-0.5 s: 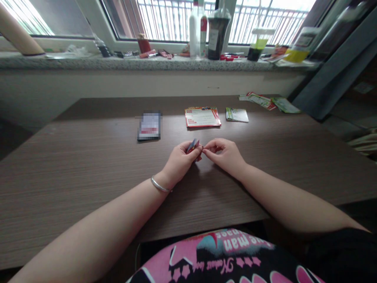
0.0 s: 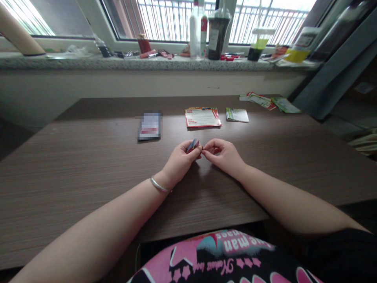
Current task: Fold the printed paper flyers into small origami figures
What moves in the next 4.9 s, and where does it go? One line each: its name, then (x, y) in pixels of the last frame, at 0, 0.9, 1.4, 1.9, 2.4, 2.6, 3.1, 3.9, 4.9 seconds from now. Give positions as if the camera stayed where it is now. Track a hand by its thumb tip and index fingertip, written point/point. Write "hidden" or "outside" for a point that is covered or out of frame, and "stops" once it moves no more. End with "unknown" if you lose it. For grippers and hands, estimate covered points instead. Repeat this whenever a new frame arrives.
colorful paper origami crane: (195, 146) (198, 150) (202, 155) (202, 155) (202, 157) (203, 157) (202, 158) (201, 158) (198, 153)
left hand: (205, 148)/(201, 150) (204, 146)/(203, 148) (209, 152)/(205, 155) (209, 152)/(205, 155) (209, 153)/(204, 159) (208, 153)/(205, 158) (209, 152)/(205, 160) (208, 153)/(207, 156) (207, 149)/(204, 154)
right hand: (201, 153)/(204, 153) (204, 149)/(203, 143) (208, 148)/(207, 150) (205, 152)/(207, 150) (205, 152)/(207, 152) (205, 151)/(209, 151) (204, 151)/(205, 150) stops

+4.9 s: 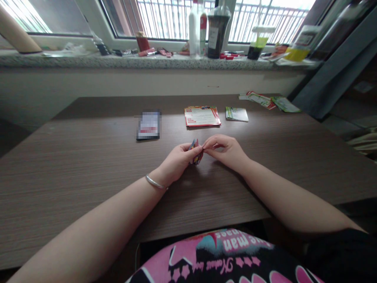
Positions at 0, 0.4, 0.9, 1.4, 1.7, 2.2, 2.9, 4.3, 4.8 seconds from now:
colorful paper origami crane: (197, 152) (195, 148) (195, 147) (195, 147) (194, 147) (194, 146) (194, 146) (200, 143) (202, 149)
left hand: (206, 148)/(203, 153) (206, 147)/(200, 154) (206, 146)/(201, 152) (206, 147)/(201, 153) (206, 146)/(203, 151) (204, 145)/(202, 150) (204, 145)/(203, 148) (201, 145)/(196, 141) (202, 148)/(201, 145)

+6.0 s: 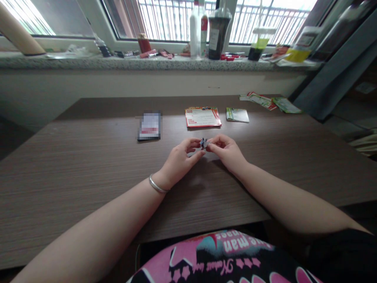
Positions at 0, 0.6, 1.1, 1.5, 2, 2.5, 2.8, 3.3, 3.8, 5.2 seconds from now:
left hand: (205, 153)/(202, 143) (201, 146)/(199, 150) (194, 141)/(188, 146) (191, 141)/(187, 144) (198, 145)/(193, 148) (203, 149)/(199, 147) (201, 146)/(198, 153) stops
right hand: (206, 146)/(211, 147) (206, 147)/(211, 149) (211, 141)/(217, 143) (215, 140)/(222, 141) (206, 142)/(212, 141) (203, 146)/(206, 151) (202, 151)/(204, 153) (203, 149)/(205, 151) (207, 146)/(206, 149) (204, 145)/(205, 152)

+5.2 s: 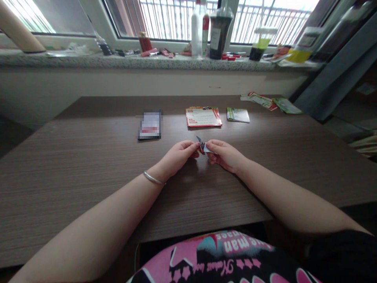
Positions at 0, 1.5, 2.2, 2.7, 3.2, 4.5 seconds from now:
left hand: (203, 146)/(201, 152) (198, 142)/(202, 145) (201, 146)/(202, 149) (199, 146)/(201, 147) (197, 144)/(199, 144) (195, 140)/(195, 141)
right hand: (205, 144)/(206, 151) (205, 143)/(202, 143) (202, 147)/(202, 148) (204, 146)/(203, 146) (205, 144)/(202, 143) (206, 141)/(203, 141)

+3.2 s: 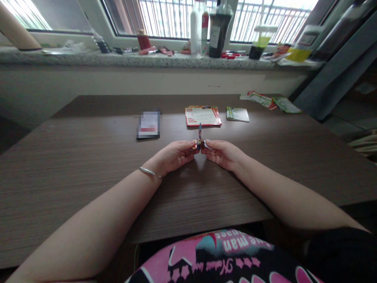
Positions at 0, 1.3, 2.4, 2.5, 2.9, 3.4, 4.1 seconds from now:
colorful paper origami crane: (200, 143) (199, 140) (189, 128) (190, 128) (200, 135) (209, 121) (173, 119)
left hand: (196, 144)/(198, 143) (194, 139)/(194, 140) (187, 131)/(186, 138) (189, 133)/(187, 140) (200, 147)/(198, 152) (192, 149)/(194, 150) (192, 153)/(192, 153)
right hand: (204, 143)/(201, 142) (205, 140)/(202, 140) (215, 125)/(215, 133) (211, 132)/(213, 133) (205, 139)/(209, 136) (213, 125)/(214, 128) (178, 117)/(179, 120)

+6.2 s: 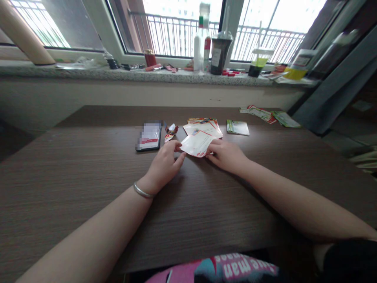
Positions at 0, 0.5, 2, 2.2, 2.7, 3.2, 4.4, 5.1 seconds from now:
red-bordered printed flyer: (199, 143) (201, 163) (213, 188) (211, 189) (208, 187) (205, 184) (196, 189) (194, 191)
left hand: (184, 153)/(183, 147) (194, 168)/(198, 159) (199, 181)/(206, 174) (197, 182)/(204, 173) (195, 186)/(206, 176) (192, 185)/(202, 173) (191, 175)/(188, 169) (191, 176)/(186, 173)
right hand: (207, 155)/(206, 156) (213, 181)/(210, 184) (213, 174)/(211, 177) (208, 172)/(206, 174) (209, 169)/(208, 168) (216, 179)/(206, 170) (204, 178)/(197, 171) (201, 181)/(195, 172)

